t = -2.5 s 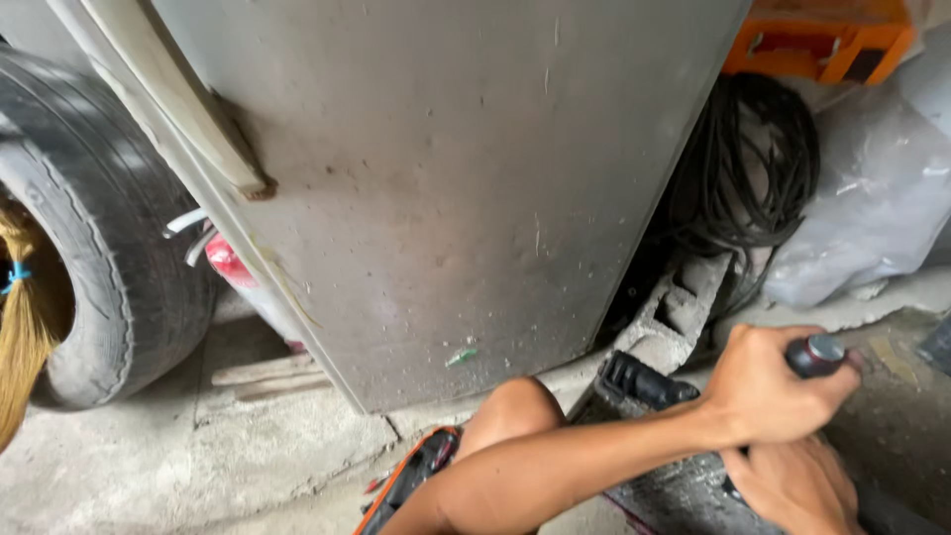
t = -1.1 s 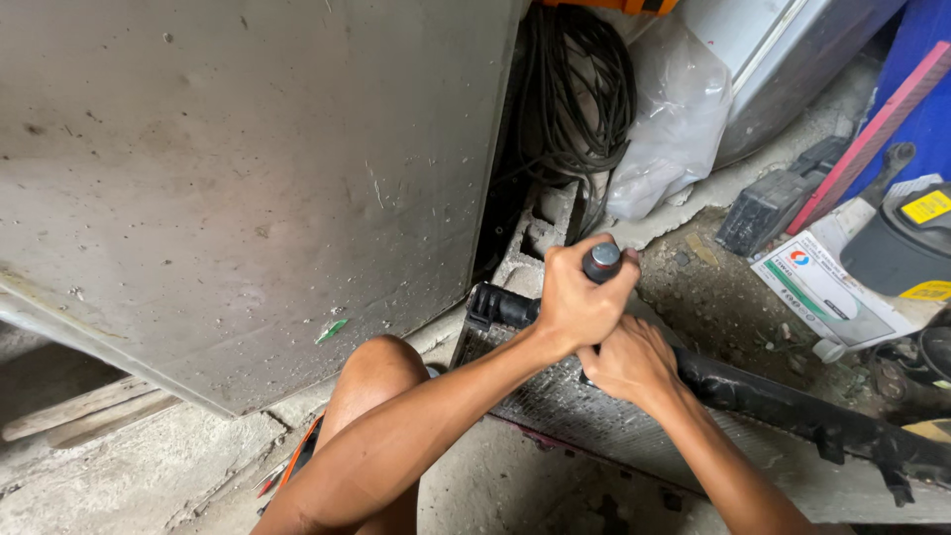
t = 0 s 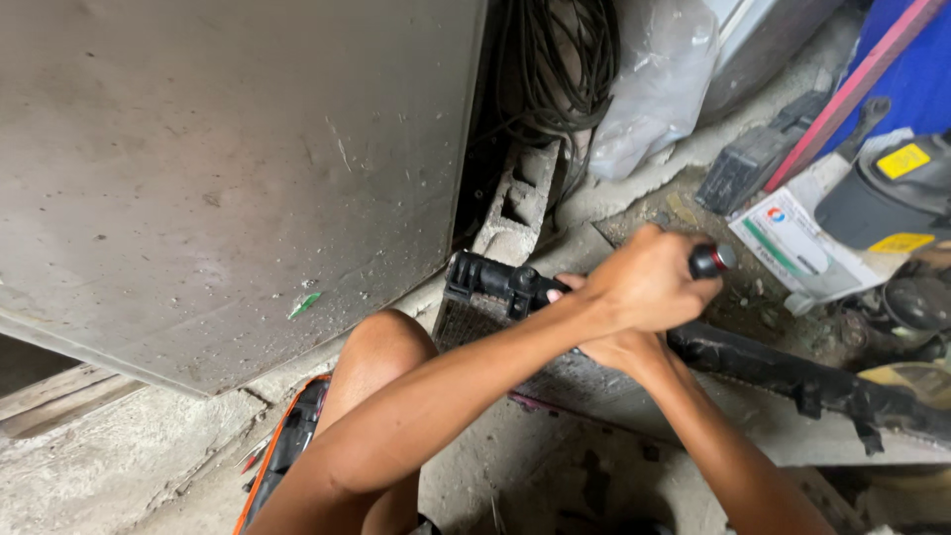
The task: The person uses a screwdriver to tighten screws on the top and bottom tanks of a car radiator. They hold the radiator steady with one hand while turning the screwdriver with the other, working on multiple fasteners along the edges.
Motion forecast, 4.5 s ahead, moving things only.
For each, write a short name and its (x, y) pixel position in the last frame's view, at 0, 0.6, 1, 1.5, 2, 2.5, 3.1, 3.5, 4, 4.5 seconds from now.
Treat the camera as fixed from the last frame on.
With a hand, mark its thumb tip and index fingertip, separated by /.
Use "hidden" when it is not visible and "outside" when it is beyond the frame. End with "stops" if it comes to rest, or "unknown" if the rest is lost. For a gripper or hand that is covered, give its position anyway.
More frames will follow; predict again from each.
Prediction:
black and red screwdriver: (701, 263) (563, 201) (559, 205) (571, 204) (584, 207) (605, 214) (622, 225) (631, 229) (654, 232) (667, 239)
car radiator with black tanks: (669, 379) (668, 373) (665, 370) (673, 374) (674, 376) (679, 368) (681, 368) (680, 366) (683, 364) (689, 359)
left hand: (697, 280)/(702, 276) (596, 194)/(583, 225) (593, 198)/(580, 225) (603, 197)/(590, 223) (614, 202)/(601, 228) (632, 214)/(630, 225) (650, 220)/(635, 236) (660, 226)/(640, 238) (671, 231)/(663, 236) (686, 235)/(673, 239)
right hand: (568, 306)/(560, 282) (546, 306)/(569, 297) (541, 311)/(567, 299) (551, 311)/(575, 300) (551, 320)/(582, 309) (566, 309)/(580, 284) (589, 320)/(592, 303) (585, 318)/(587, 298) (572, 315)/(580, 297) (570, 309)/(581, 286)

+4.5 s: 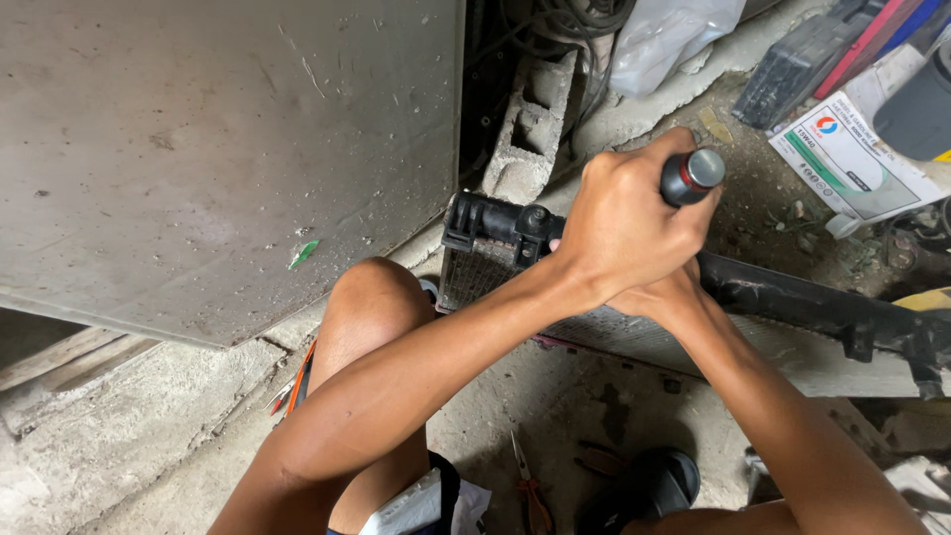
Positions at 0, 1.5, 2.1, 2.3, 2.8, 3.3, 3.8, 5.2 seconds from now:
black and red screwdriver: (684, 181) (718, 175) (720, 180) (711, 177) (711, 172) (680, 122) (660, 66) (676, 119)
left hand: (707, 177)/(692, 182) (735, 178)/(732, 172) (741, 182)/(739, 160) (735, 180)/(727, 175) (739, 177)/(728, 166) (703, 130)/(703, 135) (682, 82)/(676, 96) (698, 130)/(693, 134)
right hand: (574, 261)/(587, 234) (590, 265)/(601, 246) (590, 255)/(602, 227) (588, 256)/(601, 231) (590, 262)/(605, 245) (615, 266)/(626, 268) (573, 236)/(603, 235) (605, 259)/(614, 245)

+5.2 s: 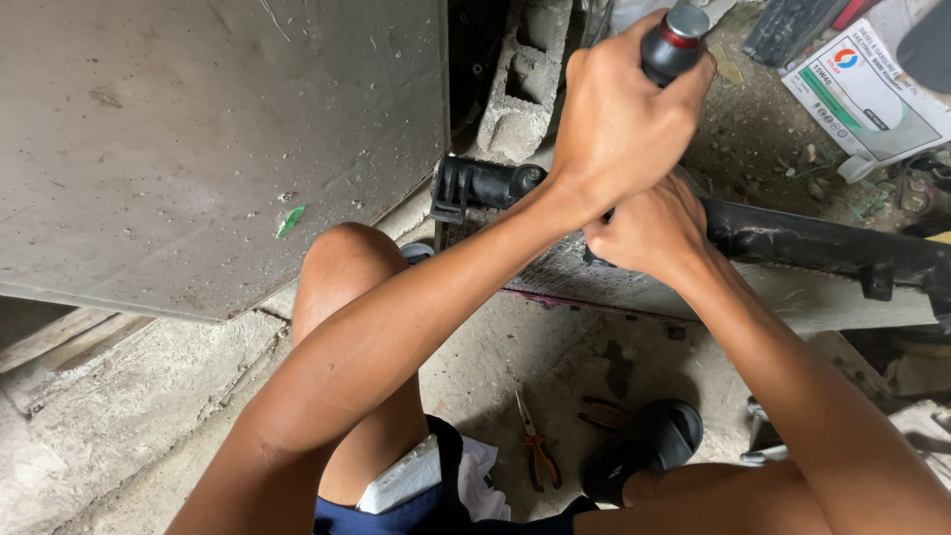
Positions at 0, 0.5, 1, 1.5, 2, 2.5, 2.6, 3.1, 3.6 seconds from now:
black and red screwdriver: (667, 55) (663, 20) (664, 8) (639, 39) (675, 75) (670, 70) (677, 68) (696, 73) (664, 68)
car radiator with black tanks: (706, 265) (704, 267) (702, 266) (706, 267) (703, 275) (697, 273) (698, 274) (690, 274) (687, 273)
left hand: (691, 66)/(686, 72) (686, 28)/(673, 48) (685, 19)/(667, 57) (680, 37)/(654, 64) (701, 81)/(698, 72) (698, 79)/(692, 86) (704, 80)/(695, 85) (717, 87)/(711, 82) (697, 76)/(677, 92)
right hand: (596, 217)/(605, 202) (584, 203)/(614, 174) (582, 194)/(601, 183) (572, 206)/(592, 190) (596, 224)/(606, 203) (595, 223)/(606, 213) (593, 223)/(606, 217) (600, 230)/(606, 228) (586, 219)/(604, 210)

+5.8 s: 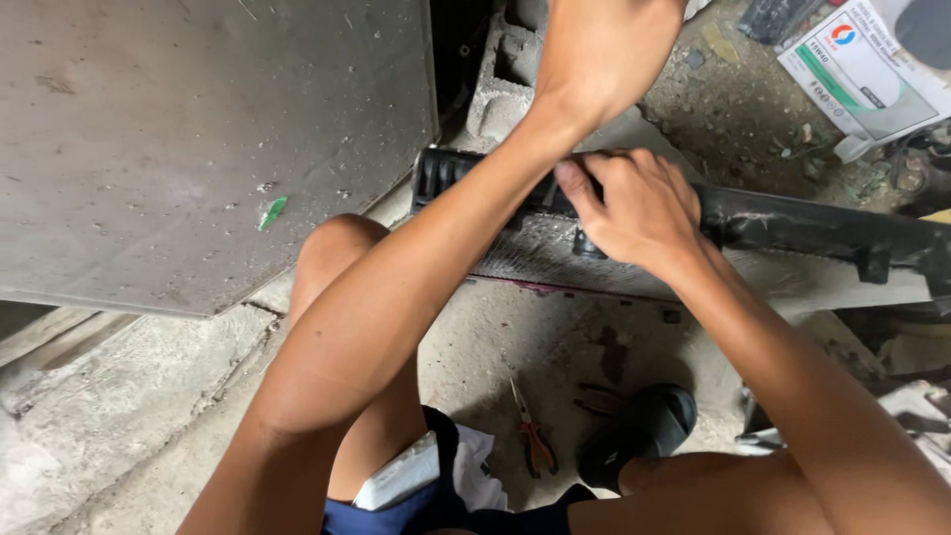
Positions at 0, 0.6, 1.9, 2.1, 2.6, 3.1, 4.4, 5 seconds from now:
black and red screwdriver: hidden (627, 2) (662, 46) (662, 44) outside outside outside outside
car radiator with black tanks: (684, 253) (677, 248) (674, 243) (676, 243) (665, 245) (657, 238) stops
left hand: outside outside (689, 51)/(690, 42) (687, 55)/(683, 47) (653, 17)/(642, 39) outside outside/(619, 15) outside
right hand: (557, 173)/(580, 180) (561, 164)/(598, 186) (580, 192)/(585, 178) (578, 189)/(582, 174) (560, 179)/(569, 175) (522, 141)/(562, 168) (543, 155)/(568, 170) (531, 130)/(566, 162)

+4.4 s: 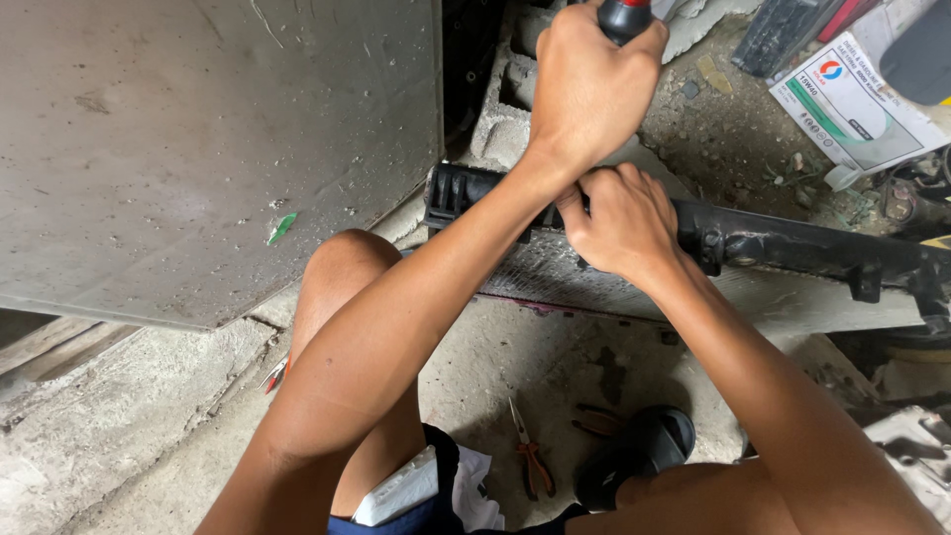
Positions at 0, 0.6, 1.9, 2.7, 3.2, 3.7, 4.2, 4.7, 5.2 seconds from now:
black and red screwdriver: (623, 19) (612, 4) hidden outside (632, 126) (653, 144) (753, 136) (823, 216) (657, 363)
car radiator with black tanks: (669, 267) (670, 264) (660, 263) (649, 261) (659, 271) (689, 277) (685, 250) stops
left hand: (657, 30)/(642, 63) (641, 2)/(628, 21) unknown
right hand: (562, 188)/(585, 202) (551, 164)/(583, 194) (560, 163)/(583, 202) (634, 113)/(580, 128) (674, 97)/(623, 105) (678, 102)/(632, 128) (782, 90)/(722, 117) (806, 204)/(798, 216) (668, 386)/(682, 379)

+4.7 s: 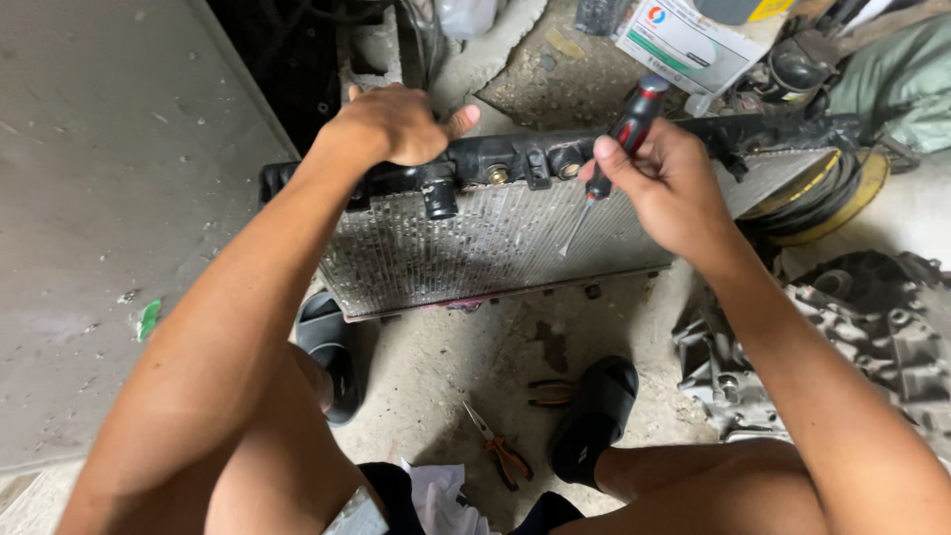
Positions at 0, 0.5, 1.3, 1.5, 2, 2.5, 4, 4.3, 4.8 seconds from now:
black and red screwdriver: (617, 153) (568, 322) (567, 333) (564, 317) (593, 324) (606, 334) (573, 278) stops
left hand: (480, 117)/(408, 166) (451, 98)/(398, 154) (457, 124)/(420, 143) (460, 127)/(421, 145) (460, 120)/(420, 145) (464, 111)/(430, 133) (457, 96)/(402, 135) (457, 98)/(412, 125) (457, 98)/(412, 125)
right hand: (599, 147)/(600, 159) (582, 339)/(594, 328) (581, 337)/(580, 326) (584, 333)/(581, 320) (611, 339)/(598, 331) (616, 327)/(631, 322) (564, 271)/(591, 303) (564, 271)/(589, 304) (561, 267)/(583, 287)

